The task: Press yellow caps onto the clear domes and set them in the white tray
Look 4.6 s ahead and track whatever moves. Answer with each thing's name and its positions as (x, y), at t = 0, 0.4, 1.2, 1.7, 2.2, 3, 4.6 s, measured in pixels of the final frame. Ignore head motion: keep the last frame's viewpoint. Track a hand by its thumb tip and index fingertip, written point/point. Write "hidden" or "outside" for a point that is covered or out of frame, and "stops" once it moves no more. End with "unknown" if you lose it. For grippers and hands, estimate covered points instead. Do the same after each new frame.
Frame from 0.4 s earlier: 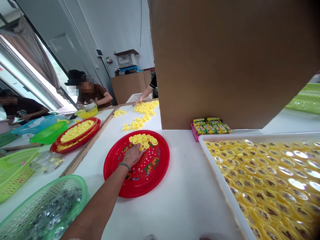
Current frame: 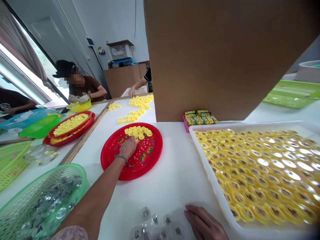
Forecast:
yellow cap: hidden hidden (153, 183) (164, 204) hidden hidden (163, 208)
clear dome with dark figure: hidden hidden hidden (176, 217) (168, 209) (165, 211) (163, 204)
left hand: (137, 141)/(134, 138) (171, 180)/(166, 174) (157, 188)/(156, 174) (166, 211)/(166, 198) (170, 216)/(170, 204) (161, 214)/(160, 205) (156, 204)/(163, 202)

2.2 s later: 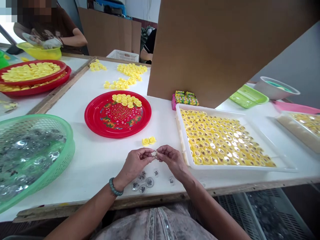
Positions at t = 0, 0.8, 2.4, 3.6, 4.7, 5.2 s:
yellow cap: hidden hidden (147, 157) (206, 124) hidden hidden
clear dome with dark figure: (154, 154) (153, 154) (147, 155) (207, 123) hidden hidden
small glue tube: (150, 155) (148, 153) hidden hidden hidden (143, 156)
left hand: (156, 158)/(156, 152) (151, 155)/(149, 151) (142, 155)/(148, 154) unknown
right hand: (159, 153)/(158, 152) (157, 157)/(157, 151) (152, 157)/(148, 157) (204, 127)/(203, 125) (200, 125)/(198, 120) (163, 177)/(158, 172)

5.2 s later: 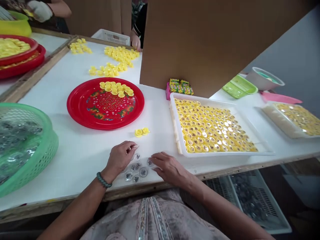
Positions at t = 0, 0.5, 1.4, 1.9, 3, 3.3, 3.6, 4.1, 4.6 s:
yellow cap: (138, 133) (138, 133) (138, 133) (139, 133) (143, 147) (141, 148) (169, 130) (201, 111) (199, 110)
clear dome with dark figure: (150, 162) (148, 155) (144, 143) (150, 141) (143, 146) (141, 147) (169, 129) (201, 110) hidden
small glue tube: (134, 147) (143, 149) (139, 142) hidden hidden (137, 140) (138, 138) stops
left hand: (136, 147)/(137, 147) (145, 149)/(150, 147) (142, 140)/(143, 142) (136, 133)/(142, 131) (140, 143)/(140, 140) (141, 144)/(140, 139) (140, 139)/(137, 135) (141, 138)/(137, 137) (142, 138)/(139, 137)
right hand: (156, 167)/(151, 163) (151, 157)/(146, 157) (144, 147)/(140, 139) (148, 144)/(147, 138) (142, 149)/(141, 145) (141, 151)/(142, 147) (170, 133)/(169, 127) (198, 114)/(199, 109) (197, 113)/(196, 105)

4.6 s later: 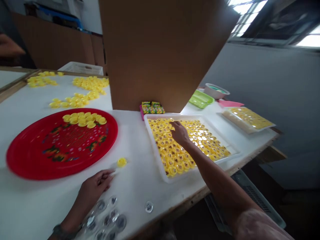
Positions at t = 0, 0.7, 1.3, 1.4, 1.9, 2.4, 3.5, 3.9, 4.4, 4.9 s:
yellow cap: (122, 162) (122, 162) (122, 162) (122, 162) (122, 162) (122, 162) (124, 164) (120, 173) (121, 175) (123, 179)
clear dome with dark figure: (149, 207) (148, 205) (128, 185) (128, 181) (125, 176) (123, 176) (137, 175) (131, 173) (123, 172) (124, 175)
small glue tube: (113, 174) (116, 177) (118, 182) (118, 178) (117, 181) hidden hidden hidden (114, 167) (115, 171)
left hand: (115, 175)/(113, 171) (119, 178)/(120, 176) (122, 187)/(124, 178) (120, 186)/(122, 175) (119, 182)/(117, 178) (120, 182)/(120, 170) (124, 167)/(127, 163) (113, 182)/(121, 163) (116, 172)/(119, 164) (121, 176)/(120, 169)
right hand: (170, 131)/(168, 123) (146, 209)/(146, 207) (128, 185)/(121, 174) (127, 187)/(122, 173) (123, 179)/(124, 172) (123, 175)/(119, 175) (133, 183)/(130, 174) (131, 178)/(123, 173) (125, 175)/(116, 176) (125, 178)/(119, 182)

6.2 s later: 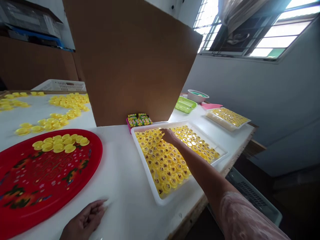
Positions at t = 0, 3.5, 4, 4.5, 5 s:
yellow cap: hidden (71, 150) (74, 151) (71, 155) (112, 194)
small glue tube: (105, 204) hidden hidden hidden (116, 197)
left hand: (103, 207)/(103, 201) (76, 149)/(68, 141) (79, 149)/(73, 146) (76, 154)/(72, 151) (118, 197)/(114, 189)

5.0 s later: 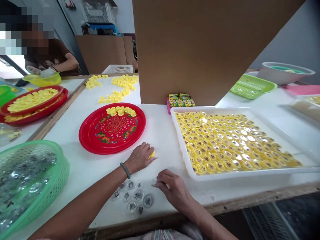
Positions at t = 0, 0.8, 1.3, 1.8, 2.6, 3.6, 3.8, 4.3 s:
yellow cap: hidden (142, 157) (142, 157) (142, 157) (141, 161) (141, 171) stops
clear dome with dark figure: (158, 183) (150, 180) (149, 173) (152, 175) hidden (151, 189) hidden hidden
small glue tube: (155, 158) (146, 179) (145, 173) (147, 173) hidden hidden (145, 180) (149, 174)
left hand: (157, 159)/(154, 152) (148, 179)/(148, 180) (145, 172)/(148, 177) (149, 174)/(151, 176) (143, 162)/(139, 157) (143, 199)/(145, 202) (140, 190)/(146, 183) (147, 183)/(150, 186)
right hand: (157, 182)/(157, 185) (150, 179)/(149, 180) (151, 176)/(148, 170) (151, 179)/(148, 174) (158, 175)/(154, 171) (155, 189)/(152, 192) (155, 186)/(150, 187) (159, 180)/(149, 179)

